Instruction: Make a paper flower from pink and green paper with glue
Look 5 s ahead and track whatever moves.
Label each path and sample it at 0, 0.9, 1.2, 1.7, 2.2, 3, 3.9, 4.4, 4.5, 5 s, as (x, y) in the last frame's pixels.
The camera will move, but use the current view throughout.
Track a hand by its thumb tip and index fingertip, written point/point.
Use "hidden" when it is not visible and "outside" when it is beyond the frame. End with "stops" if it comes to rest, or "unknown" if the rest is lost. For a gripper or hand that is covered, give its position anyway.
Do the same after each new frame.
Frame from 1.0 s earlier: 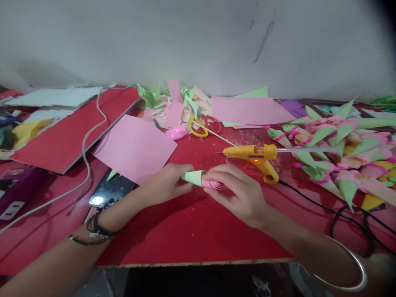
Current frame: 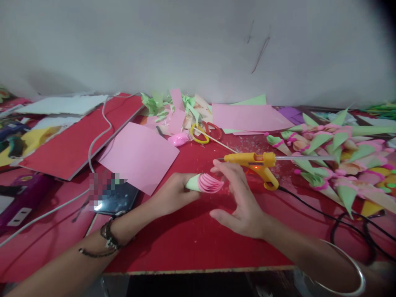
green and pink paper cone flower: (198, 183) (203, 198) (206, 199) (217, 186) (211, 185) (208, 200) (203, 189) (201, 188) (200, 189) (209, 194)
left hand: (198, 194)/(194, 197) (218, 213)/(199, 221) (220, 223)/(219, 235) (219, 208)/(217, 204) (216, 204)/(210, 203) (218, 216)/(208, 207) (217, 200)/(209, 206) (211, 194)/(203, 211) (210, 189)/(208, 213) (216, 213)/(204, 216)
right hand: (208, 210)/(211, 162) (205, 215)/(196, 180) (209, 209)/(193, 178) (208, 198)/(216, 153) (214, 192)/(216, 159) (217, 190)/(202, 179) (213, 193)/(209, 161) (207, 198)/(207, 160) (208, 195)/(203, 163) (208, 187)/(206, 182)

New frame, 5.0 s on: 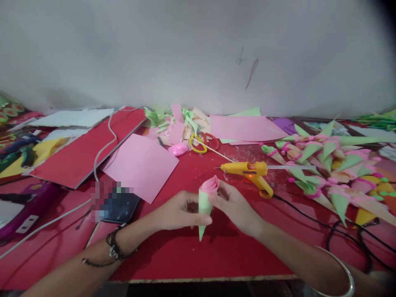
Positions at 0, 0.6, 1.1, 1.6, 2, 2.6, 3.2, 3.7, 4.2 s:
green and pink paper cone flower: (205, 201) (205, 170) stops
clear bag of pink clay: (179, 149) (179, 149) (183, 147) (201, 174) (206, 192) (209, 200) (187, 180) (168, 178) (168, 178)
pink clay ball: hidden hidden hidden hidden hidden hidden (217, 191) (211, 199) hidden
square pink paper sheet: (141, 167) (141, 167) (137, 164) (133, 180) (135, 189) stops
left hand: (213, 220)/(202, 224) (196, 194)/(194, 202) (186, 149)/(184, 143) (197, 181)/(204, 163) (200, 194)/(209, 172) (196, 195)/(201, 186) (182, 180)/(178, 177) (206, 189)/(205, 173) (209, 182)/(209, 201)
right hand: (205, 195)/(204, 191) (203, 199)/(209, 204) (200, 217)/(203, 224) (220, 183)/(213, 173) (210, 191)/(201, 185) (204, 207)/(204, 204) (222, 187)/(223, 192) (206, 201)/(209, 199) (207, 210)/(207, 183)

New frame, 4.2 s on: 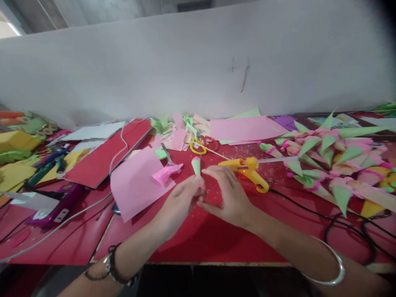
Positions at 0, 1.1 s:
left hand: (199, 174)/(200, 190) (210, 188)/(212, 188)
right hand: (200, 199)/(198, 176) (204, 190)/(198, 184)

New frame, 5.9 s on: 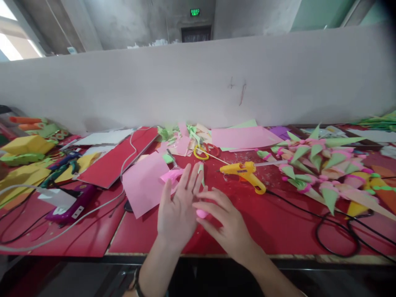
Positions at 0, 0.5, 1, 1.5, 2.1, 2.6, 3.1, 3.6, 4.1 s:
green and pink paper cone flower: (201, 169) (202, 171) (192, 175) (192, 180) (194, 185) stops
clear bag of pink clay: (171, 175) (171, 175) (171, 175) (171, 175) (171, 175) (171, 175) (171, 175) (171, 175) (180, 171)
pink clay ball: (202, 214) (237, 198) (236, 188) (206, 173) (205, 174) (203, 171) (203, 170) (207, 175) (207, 178)
left hand: (181, 178)/(195, 162) (209, 170)/(196, 166) (198, 179)/(199, 171) (199, 186)/(202, 176) (195, 192)/(203, 183) (202, 194)/(206, 188) (202, 194)/(207, 187) (201, 189)/(200, 184) (187, 175)/(180, 166)
right hand: (202, 215)/(193, 204) (233, 197)/(230, 195) (234, 192)/(229, 185) (211, 179)/(205, 170) (211, 181)/(203, 175) (212, 196)/(203, 164) (213, 201)/(203, 165) (214, 205)/(203, 165) (215, 187)/(209, 166)

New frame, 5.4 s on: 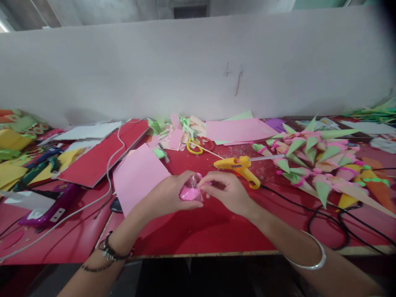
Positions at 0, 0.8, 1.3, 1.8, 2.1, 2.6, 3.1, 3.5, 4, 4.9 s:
green and pink paper cone flower: (186, 182) (186, 182) (188, 180) (188, 179) (188, 180) (186, 181) (186, 181) (186, 181) (186, 181) (194, 183)
clear bag of pink clay: (191, 191) (170, 170) stops
pink clay ball: (199, 175) (199, 175) (199, 176) (198, 176) (199, 173) (199, 173) (199, 173) (199, 173) (199, 173) (199, 165)
tiny piece of pink clay: hidden hidden (204, 183) (201, 191) (207, 186) (205, 192) (207, 187) (206, 197) (208, 191) (209, 183)
left hand: (201, 204)/(199, 182) (194, 169)/(195, 165) (194, 182)/(187, 181) (193, 180)/(190, 177) (203, 185)/(204, 181) (210, 191)/(208, 199) (177, 165)/(182, 161) (182, 163)/(182, 171) (185, 166)/(191, 172) (199, 182)/(196, 179)
right hand: (203, 185)/(200, 186) (210, 175)/(201, 178) (203, 181)/(203, 187) (202, 192)/(197, 193) (206, 189)/(202, 184) (209, 192)/(204, 193) (211, 187)/(204, 187) (208, 192)/(204, 189) (209, 190)/(208, 193) (210, 185)/(207, 183)

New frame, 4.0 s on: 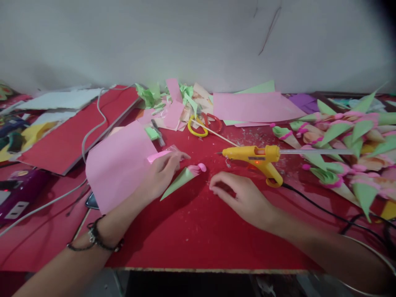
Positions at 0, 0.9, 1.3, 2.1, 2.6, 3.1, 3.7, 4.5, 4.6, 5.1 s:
green and pink paper cone flower: (184, 177) (193, 179) (201, 183) (212, 187) (211, 190) (211, 192) (203, 191) (206, 209) stops
pink clay ball: (202, 167) (202, 154) (213, 160) (206, 162) (206, 163) (208, 165) (203, 169) stops
tiny piece of pink clay: (213, 190) (215, 181) (216, 178) (213, 177) (215, 181) (218, 185) (216, 186) (213, 187) (216, 185) (213, 186)
left hand: (183, 155)/(190, 162) (201, 177)/(197, 171) (209, 185)/(208, 179) (212, 181)/(209, 189) (213, 186)/(207, 193) (214, 190)/(212, 192) (207, 183)/(197, 163) (217, 192)/(222, 166) (218, 191)/(223, 177) (221, 190)/(219, 196)
right hand: (213, 188)/(212, 191) (216, 183)/(212, 180) (218, 181)/(216, 179) (218, 179)/(212, 178) (216, 182)/(217, 179) (217, 184)/(221, 175) (221, 172)/(220, 171) (218, 186)/(214, 188) (219, 185)/(217, 186) (220, 192)/(212, 191)

